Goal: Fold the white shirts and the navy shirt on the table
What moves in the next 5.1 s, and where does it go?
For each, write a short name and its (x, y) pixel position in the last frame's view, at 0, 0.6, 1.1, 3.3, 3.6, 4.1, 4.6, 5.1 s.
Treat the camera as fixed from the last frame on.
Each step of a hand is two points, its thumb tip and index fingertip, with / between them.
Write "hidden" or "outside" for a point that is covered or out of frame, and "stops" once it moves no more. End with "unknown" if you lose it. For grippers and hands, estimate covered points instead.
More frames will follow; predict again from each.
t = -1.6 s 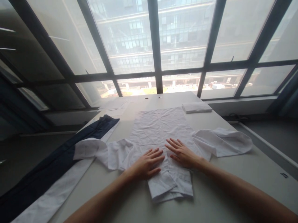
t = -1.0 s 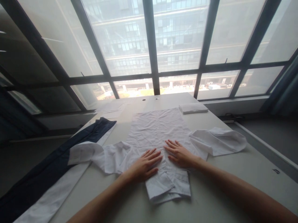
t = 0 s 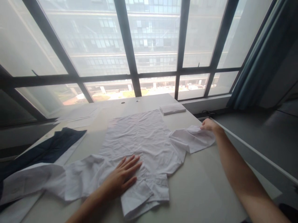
left hand: (136, 178)/(142, 163) (139, 185)/(145, 167) (145, 140)/(147, 137) (108, 133)/(108, 127) (109, 127)/(109, 125) (119, 123)/(117, 122) (114, 126)/(116, 123) (123, 127)/(124, 123)
right hand: (201, 129)/(203, 128) (201, 119)/(201, 118) (175, 117)/(177, 111) (170, 130)/(168, 132) (169, 132)/(169, 133) stops

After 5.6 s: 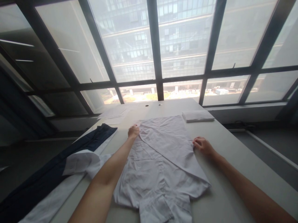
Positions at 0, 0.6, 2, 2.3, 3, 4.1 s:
left hand: (138, 128)/(137, 126) (139, 127)/(137, 124) (158, 132)/(160, 128) unknown
right hand: (193, 142)/(193, 145) (193, 142)/(192, 143) (191, 142)/(186, 139) (192, 140)/(187, 140) (190, 144)/(187, 141) (172, 148)/(176, 139)

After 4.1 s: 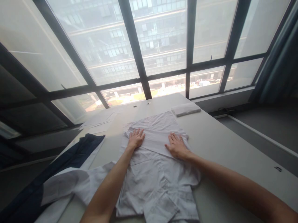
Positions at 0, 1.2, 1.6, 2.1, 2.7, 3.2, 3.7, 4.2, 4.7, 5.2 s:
white long-sleeved shirt: (154, 156) (160, 156) stops
left hand: (144, 134)/(143, 129) (139, 130)/(138, 126) (139, 131)/(136, 126) (127, 132)/(125, 126) (133, 131)/(134, 130) (135, 130)/(132, 129) (141, 128)/(139, 125) (142, 128)/(138, 126) (142, 128)/(138, 126) (140, 125)/(137, 123)

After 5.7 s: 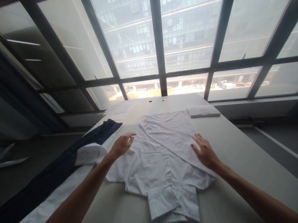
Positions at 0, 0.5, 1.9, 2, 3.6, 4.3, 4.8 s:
right hand: (192, 145)/(192, 137) (154, 151)/(152, 145) (139, 151)/(142, 150) (143, 145)/(145, 147) (174, 99)/(174, 98) unknown

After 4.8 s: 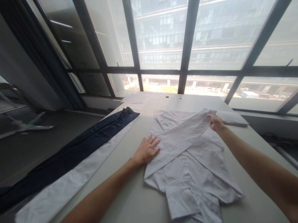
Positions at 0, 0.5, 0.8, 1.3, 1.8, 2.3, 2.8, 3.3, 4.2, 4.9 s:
left hand: (160, 150)/(161, 141) (159, 149)/(161, 140) (154, 141)/(156, 137) (150, 137)/(151, 136) (150, 138)/(150, 139) (151, 138)/(154, 135) (161, 152)/(163, 142) (149, 135)/(152, 132) (166, 157)/(169, 146) (168, 160)/(174, 151)

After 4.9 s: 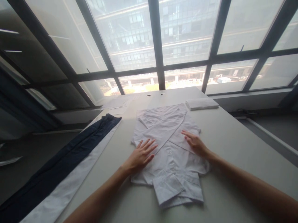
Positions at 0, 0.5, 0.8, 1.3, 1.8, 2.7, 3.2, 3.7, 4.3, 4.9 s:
left hand: (154, 155)/(158, 145) (148, 149)/(150, 139) (149, 149)/(150, 139) (146, 144)/(146, 136) (146, 146)/(147, 137) (146, 146)/(147, 137) (146, 146)/(147, 137) (148, 147)/(151, 138) (156, 158)/(160, 146) (156, 159)/(160, 146)
right hand: (186, 137)/(181, 133) (190, 134)/(189, 127) (197, 128)/(197, 122) (194, 130)/(193, 123) (193, 133)/(190, 128) (193, 133)/(190, 128) (193, 134)/(190, 129) (192, 133)/(190, 128) (179, 127)/(176, 125) (181, 112)/(176, 111)

